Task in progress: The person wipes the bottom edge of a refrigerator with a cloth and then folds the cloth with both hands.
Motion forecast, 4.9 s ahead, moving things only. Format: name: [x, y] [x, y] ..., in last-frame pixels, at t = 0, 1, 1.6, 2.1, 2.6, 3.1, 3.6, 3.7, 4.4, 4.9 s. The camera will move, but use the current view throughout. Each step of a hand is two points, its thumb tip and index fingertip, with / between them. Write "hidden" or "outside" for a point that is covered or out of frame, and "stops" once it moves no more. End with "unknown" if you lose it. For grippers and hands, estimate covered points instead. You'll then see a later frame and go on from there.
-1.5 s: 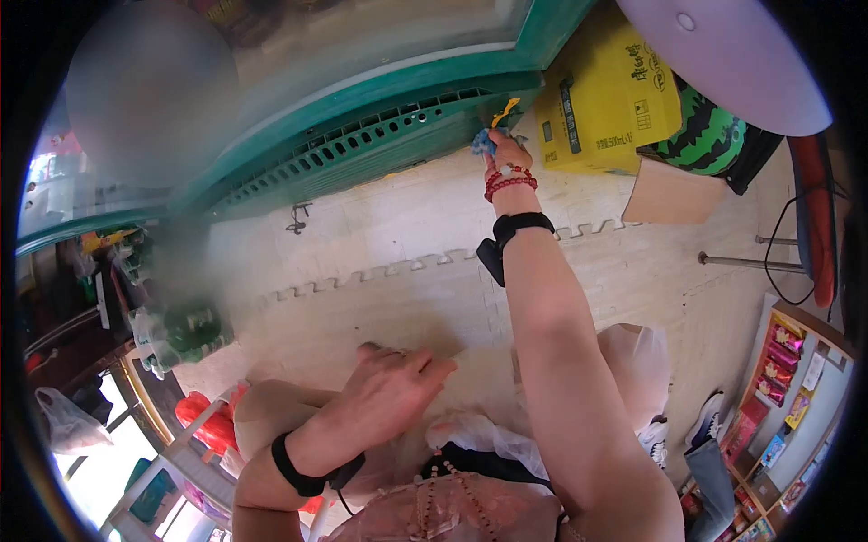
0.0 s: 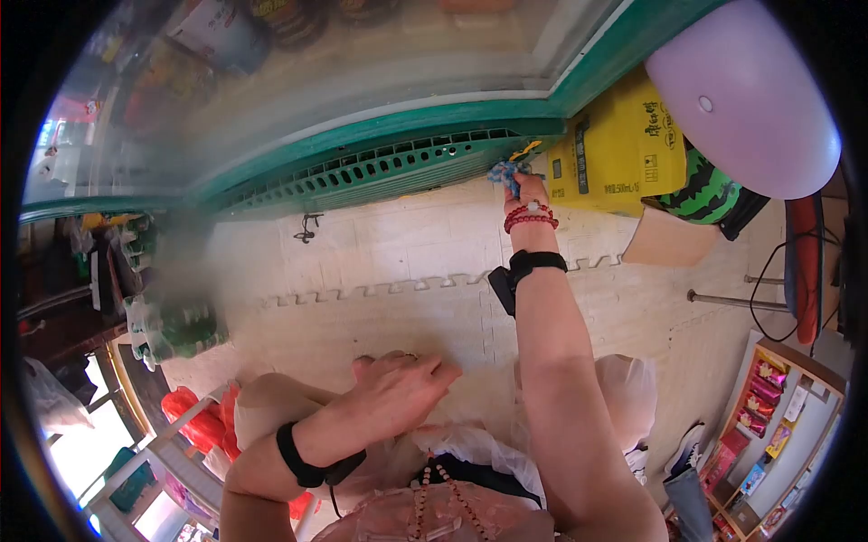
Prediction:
blue patterned cloth: [506, 172] [507, 168] [502, 176] [501, 174] [516, 192] [501, 178] stops
left hand: [436, 393]/[448, 375] [439, 399]/[452, 374] [443, 389]/[458, 368] [427, 397]/[439, 377] [441, 398]/[458, 378] [429, 397]/[442, 375] [417, 394]/[431, 376] [419, 397]/[432, 378] [425, 394]/[437, 372] [426, 392]/[439, 371]
right hand: [518, 177]/[518, 170] [527, 167]/[522, 162] [506, 187]/[503, 181] [517, 172]/[517, 166] [527, 179]/[521, 179] [506, 167]/[516, 168] [510, 164]/[516, 168] [512, 166]/[520, 171] [509, 171]/[511, 173] [508, 163]/[511, 169]

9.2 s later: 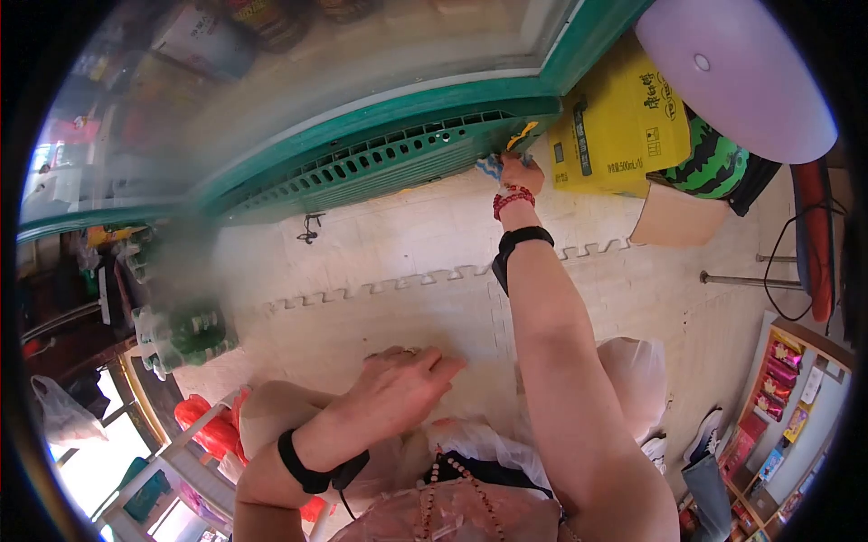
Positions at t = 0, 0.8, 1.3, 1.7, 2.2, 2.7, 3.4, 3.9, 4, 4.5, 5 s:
blue patterned cloth: [491, 165] [493, 165] [491, 167] [492, 166] [489, 167] [520, 166] [507, 156] [452, 183] [455, 183] [485, 171] [492, 171]
right hand: [502, 149]/[511, 159] [502, 150]/[509, 154] [502, 150]/[503, 156] [507, 150]/[511, 158] [500, 155]/[506, 162] [523, 173]/[527, 172] [523, 150]/[513, 146] [466, 180]/[470, 172] [452, 192]/[457, 181] [491, 161]/[498, 158] [493, 165]/[498, 166]

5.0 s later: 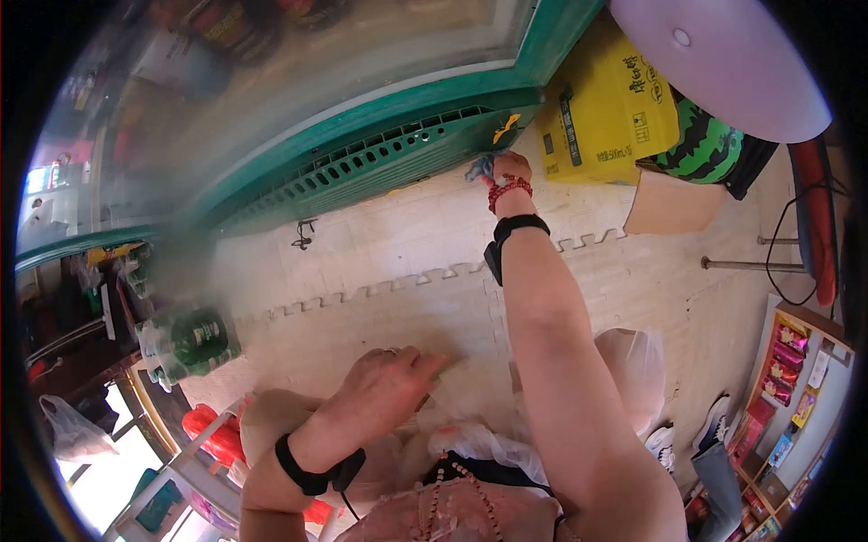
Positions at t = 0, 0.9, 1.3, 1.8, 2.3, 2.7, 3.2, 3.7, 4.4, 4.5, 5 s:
left hand: [427, 386]/[439, 362] [437, 392]/[446, 365] [437, 390]/[448, 364] [444, 383]/[454, 355] [445, 377]/[458, 349] [438, 384]/[449, 358] stops
right hand: [483, 160]/[487, 161] [471, 159]/[473, 139] [488, 153]/[486, 144] [485, 164]/[482, 149] [494, 159]/[490, 145] [486, 151]/[482, 139] [493, 149]/[481, 143] [490, 150]/[485, 143] [497, 149]/[487, 142] [496, 147]/[485, 139] [496, 138]/[484, 134]

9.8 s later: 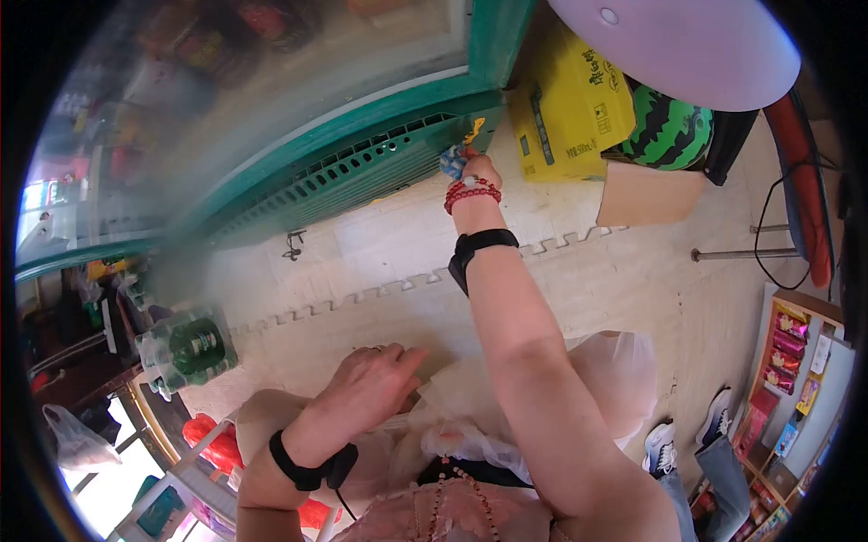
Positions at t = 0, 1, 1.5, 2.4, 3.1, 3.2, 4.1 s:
blue patterned cloth: [454, 160] [454, 156] [453, 154] [484, 187] [460, 165] [455, 156] [463, 167]
right hand: [467, 148]/[460, 146] [474, 149]/[466, 142] [470, 138]/[460, 139] [500, 180]/[496, 182] [464, 164]/[464, 161] [466, 149]/[472, 150] [473, 157]/[473, 159]

